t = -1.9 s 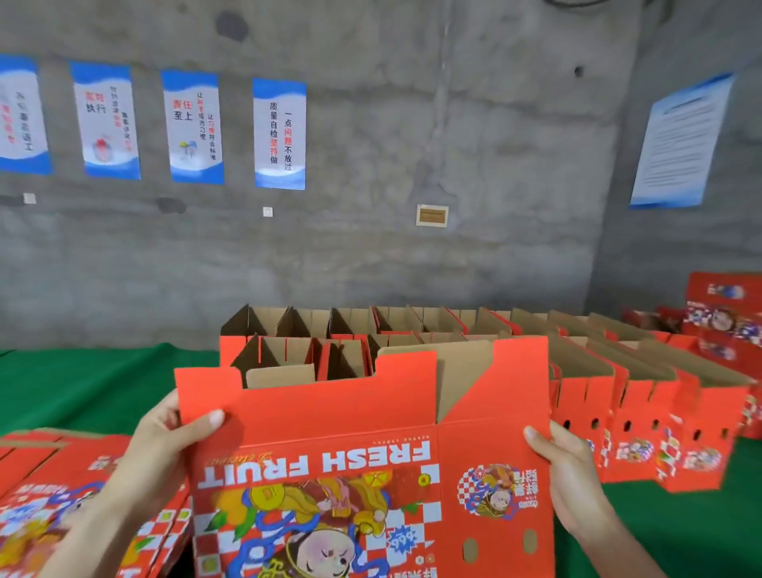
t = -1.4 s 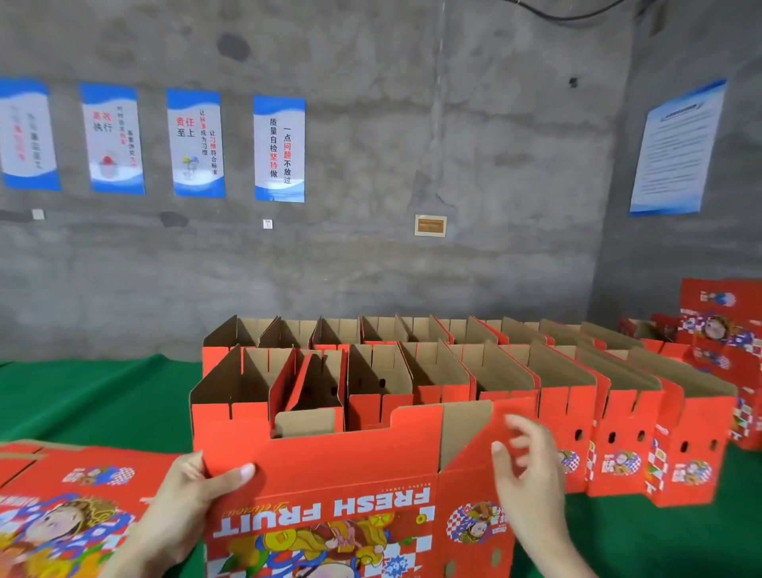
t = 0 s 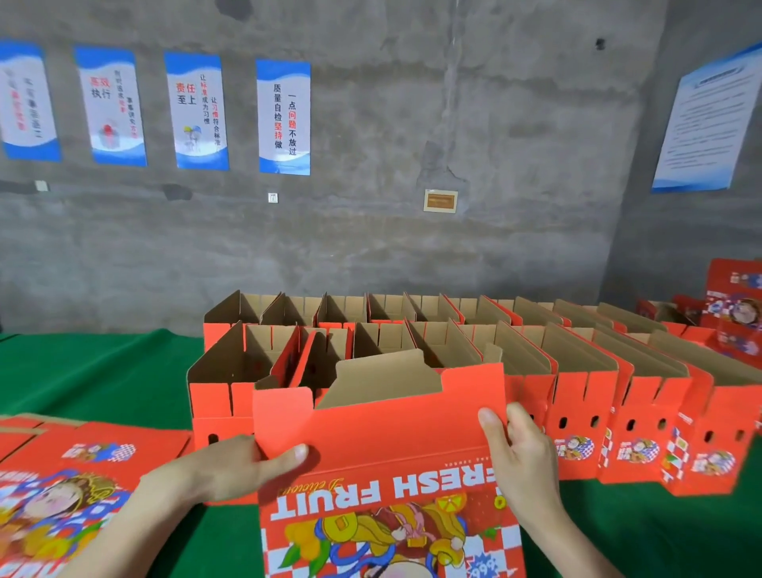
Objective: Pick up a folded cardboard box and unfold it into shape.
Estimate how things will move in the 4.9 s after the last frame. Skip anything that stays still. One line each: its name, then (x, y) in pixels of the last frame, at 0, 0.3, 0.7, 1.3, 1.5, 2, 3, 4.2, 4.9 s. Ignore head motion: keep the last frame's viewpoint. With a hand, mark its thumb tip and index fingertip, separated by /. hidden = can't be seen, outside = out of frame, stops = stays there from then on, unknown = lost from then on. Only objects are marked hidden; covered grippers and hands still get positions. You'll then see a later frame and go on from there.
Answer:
red cardboard fruit box: (387, 489) (389, 489) (395, 497) (395, 517) (393, 514) (391, 507) (385, 510) (382, 533) (377, 537)
left hand: (308, 435)/(307, 457) (283, 399)/(281, 455) (293, 444)/(264, 418) (296, 484)/(273, 431) (294, 488)/(272, 430) (298, 493)/(301, 429) (343, 424)/(353, 381) (293, 434)/(310, 408) (357, 460)/(342, 415)
right hand: (482, 414)/(502, 444) (486, 412)/(504, 446) (492, 426)/(516, 482) (484, 460)/(516, 502) (477, 468)/(517, 402) (474, 452)/(437, 399) (502, 463)/(429, 395) (460, 416)/(454, 398) (412, 472)/(411, 423)

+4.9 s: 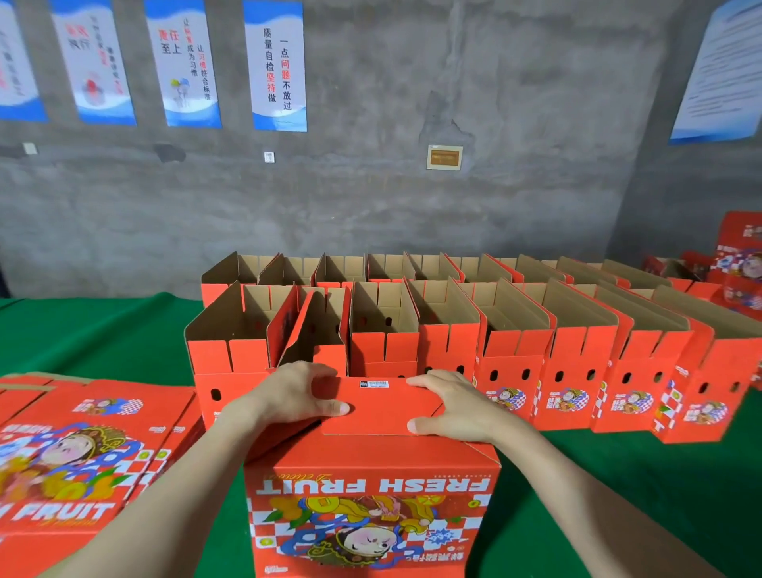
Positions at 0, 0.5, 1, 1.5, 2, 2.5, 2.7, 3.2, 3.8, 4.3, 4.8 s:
red cardboard fruit box: (371, 479) (369, 485) (370, 485) (366, 481) (363, 493) (378, 443) (420, 443) (457, 395) (514, 221) (610, 243) (549, 229)
left hand: (351, 410)/(338, 368) (346, 442)/(336, 378) (346, 427)/(335, 373) (293, 401)/(272, 395) (274, 397)/(277, 435) (269, 423)/(286, 427) (288, 464)/(302, 474) (362, 464)/(371, 454) (443, 278)/(445, 266) (516, 319)/(512, 317) (510, 332)/(491, 351)
right hand: (406, 421)/(405, 375) (413, 422)/(408, 372) (409, 426)/(405, 370) (415, 408)/(422, 364) (459, 459)/(445, 483) (513, 459)/(496, 437) (523, 511)/(540, 411) (568, 546)/(592, 388) (599, 275)/(659, 191) (621, 263)/(646, 207) (569, 272)/(583, 244)

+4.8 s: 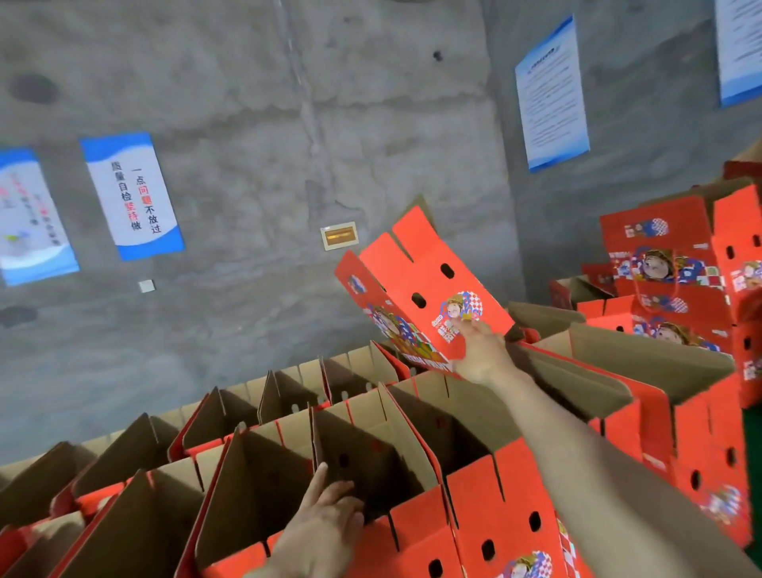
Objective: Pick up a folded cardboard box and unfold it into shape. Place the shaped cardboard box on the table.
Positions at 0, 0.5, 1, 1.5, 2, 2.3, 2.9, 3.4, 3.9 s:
red cardboard fruit box: (423, 292) (360, 340) stops
left hand: (370, 512)/(345, 569) (364, 506)/(369, 482) (286, 520)/(301, 488) unknown
right hand: (445, 357)/(450, 310) (422, 395)/(408, 355) (324, 454)/(322, 446) unknown

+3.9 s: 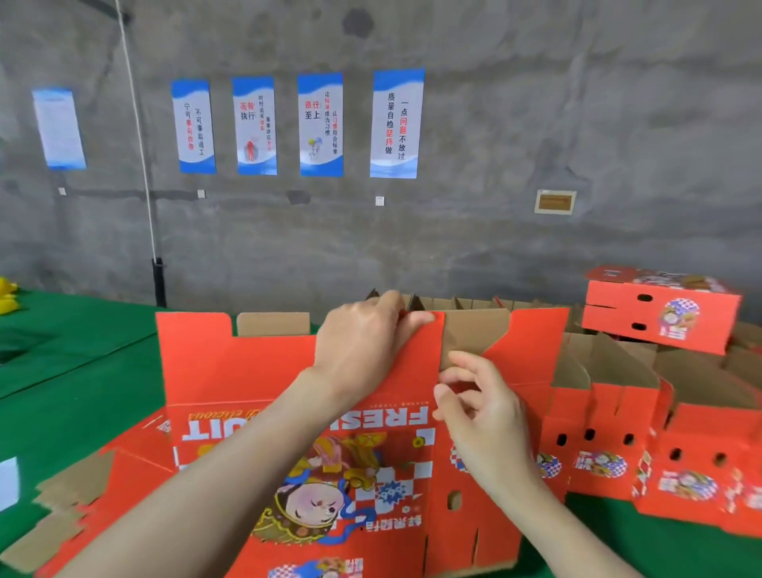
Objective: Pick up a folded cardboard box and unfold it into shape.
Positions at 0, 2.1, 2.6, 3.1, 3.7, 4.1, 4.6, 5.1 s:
red cardboard fruit box: (357, 441) (674, 529) (689, 559) outside (652, 564) (656, 563) (649, 557) (635, 552)
right hand: (438, 388)/(442, 360) outside outside/(758, 513) (755, 501)/(758, 551) (714, 513)/(723, 453) (740, 535)/(660, 442) (749, 541)/(662, 449) (743, 534)/(672, 442)

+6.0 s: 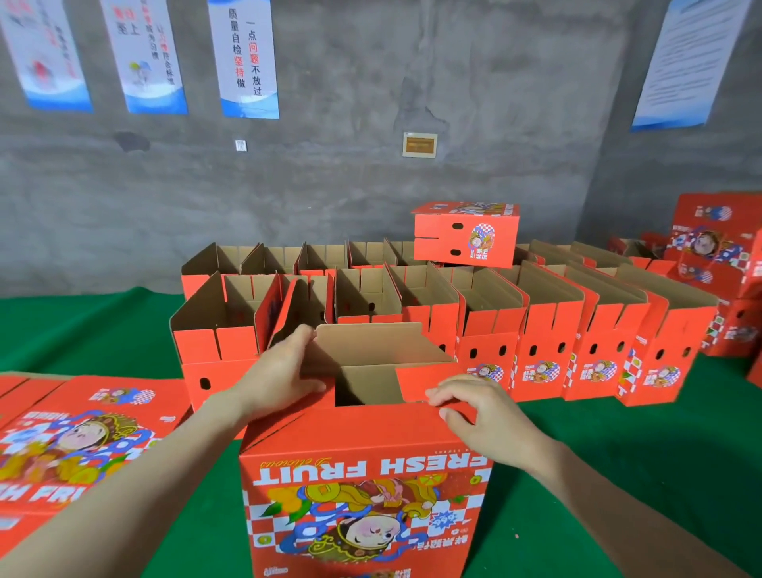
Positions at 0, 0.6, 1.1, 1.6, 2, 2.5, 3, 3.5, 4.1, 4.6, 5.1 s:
red cardboard fruit box: (364, 459) (365, 472) (368, 469) (368, 473) (371, 472) (368, 478) (377, 437) (380, 461) (392, 460) (417, 479) (433, 377)
left hand: (323, 381)/(319, 343) (345, 408)/(326, 380) (346, 417)/(338, 363) (344, 419)/(336, 363) (302, 374)/(287, 349) (271, 382)/(283, 419) (258, 355)/(273, 387) (284, 474)/(281, 452) (279, 484)/(279, 434) (331, 396)/(324, 397) (343, 331)/(346, 318)
right hand: (441, 409)/(427, 404) (433, 368)/(429, 363) (405, 397)/(403, 352) (403, 402)/(403, 354) (409, 395)/(411, 353) (458, 419)/(452, 448) (492, 426)/(473, 438) (490, 527)/(472, 434) (469, 546)/(460, 463) (478, 572)/(461, 532) (507, 446)/(485, 425)

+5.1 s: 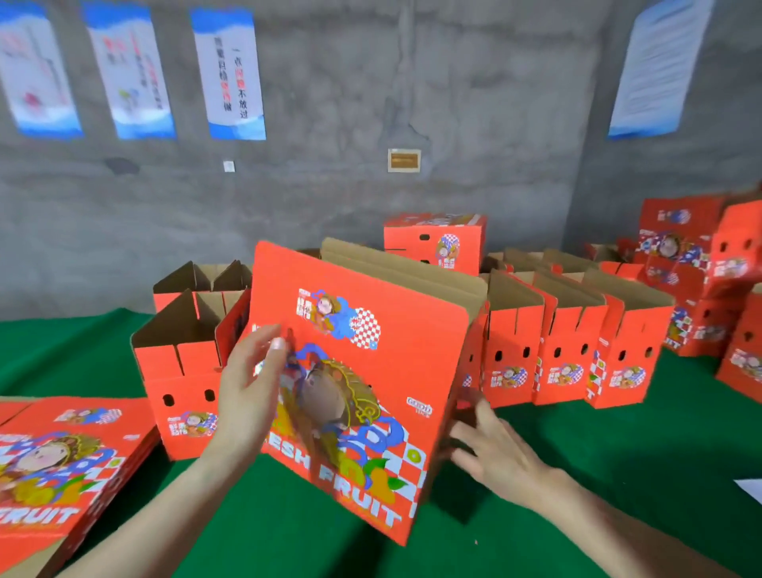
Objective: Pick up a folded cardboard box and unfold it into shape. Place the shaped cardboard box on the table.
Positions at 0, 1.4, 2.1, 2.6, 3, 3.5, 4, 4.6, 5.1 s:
red cardboard fruit box: (357, 381) (374, 237) (409, 206) (387, 240) (386, 237) (389, 230) stops
red cardboard fruit box: (57, 471) (57, 471) (57, 471) (57, 471) (57, 471) (57, 471) outside (25, 541) outside
left hand: (277, 340)/(283, 328) (304, 332)/(306, 299) (306, 336)/(301, 300) (308, 333)/(304, 299) (308, 332)/(306, 301) (271, 325)/(267, 303) outside outside/(6, 566) outside
right hand: (448, 449)/(425, 428) (373, 252)/(371, 228) (411, 224)/(398, 201) (375, 257)/(377, 228) (373, 283)/(377, 263) (317, 265)/(315, 255) (185, 450)/(176, 436) (100, 533)/(116, 533) (67, 463)/(75, 467)

